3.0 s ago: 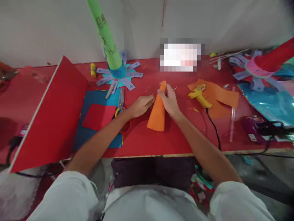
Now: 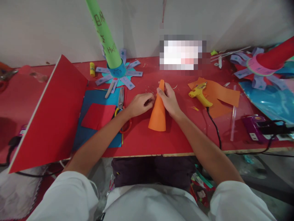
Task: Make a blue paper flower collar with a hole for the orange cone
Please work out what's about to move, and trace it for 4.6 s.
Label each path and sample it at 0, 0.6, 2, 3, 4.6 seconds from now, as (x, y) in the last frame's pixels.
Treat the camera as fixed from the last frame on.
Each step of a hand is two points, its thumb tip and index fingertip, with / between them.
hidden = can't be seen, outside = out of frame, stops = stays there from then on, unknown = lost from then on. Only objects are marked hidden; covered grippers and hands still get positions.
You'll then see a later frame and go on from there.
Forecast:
left hand: (150, 103)/(151, 104) (152, 102)/(152, 104) (149, 104)/(151, 103) (156, 97)/(152, 102) (151, 100)/(153, 101)
right hand: (157, 87)/(157, 85) (157, 87)/(157, 86) (157, 87)/(158, 88) (161, 84)/(156, 81) (156, 88)/(156, 76)

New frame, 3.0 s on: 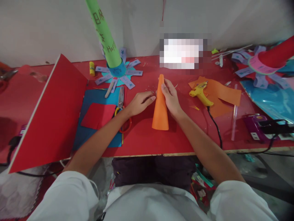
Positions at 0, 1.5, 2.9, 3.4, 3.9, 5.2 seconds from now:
right hand: (162, 83)/(157, 80) (156, 87)/(157, 75) (156, 87)/(156, 89) (158, 85)/(156, 85) unknown

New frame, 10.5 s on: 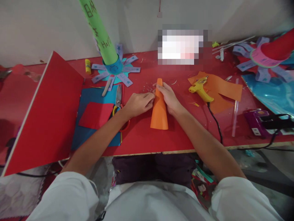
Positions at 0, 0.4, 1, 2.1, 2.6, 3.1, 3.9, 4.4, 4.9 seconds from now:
orange paper cone: (159, 107) (160, 110) (158, 108) (161, 107) (160, 107) (161, 106) (160, 107) (142, 88) (146, 91)
left hand: (149, 100)/(151, 101) (149, 102)/(151, 104) (150, 100)/(152, 101) (155, 100)/(153, 104) (154, 101)/(152, 101) (153, 101)/(153, 101) (161, 100)/(161, 98) (144, 82)/(142, 83) (152, 89)/(147, 83)
right hand: (156, 83)/(155, 86) (155, 84)/(154, 86) (160, 79)/(157, 82) (162, 77)/(158, 82) (162, 77)/(159, 81) (164, 76)/(160, 80) (165, 76)/(156, 80) (154, 85)/(155, 86) (153, 88)/(152, 91)

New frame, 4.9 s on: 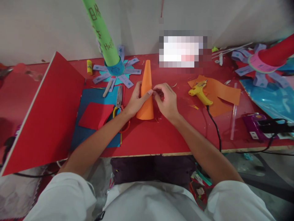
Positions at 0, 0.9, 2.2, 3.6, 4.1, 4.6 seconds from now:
orange paper cone: (147, 93) (147, 93) (148, 97) (141, 110) stops
left hand: (153, 91)/(148, 85) (155, 90)/(151, 84) (151, 87)/(151, 88) (144, 87)/(144, 88) (145, 85)/(144, 88) (143, 84)/(144, 89)
right hand: (154, 91)/(153, 93) (153, 90)/(155, 93) (155, 91)/(155, 94) (146, 102)/(146, 103) stops

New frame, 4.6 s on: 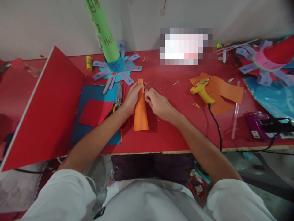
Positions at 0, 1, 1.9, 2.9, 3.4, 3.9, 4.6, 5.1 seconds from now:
orange paper cone: (141, 108) (145, 109) (146, 109) (146, 109) (147, 109) (146, 109) (146, 109) (144, 105)
left hand: (144, 81)/(144, 86) (137, 75)/(134, 80) (138, 75)/(134, 83) (137, 79)/(134, 84) (137, 80)/(137, 83) (136, 79)/(135, 83) (137, 79)/(135, 83) (132, 74)/(132, 80)
right hand: (147, 100)/(147, 102) (148, 99)/(148, 101) (149, 98)/(149, 99) (149, 98)/(149, 100) (149, 98)/(149, 99) (148, 99)/(149, 100) (148, 98)/(149, 101) (151, 92)/(153, 95)

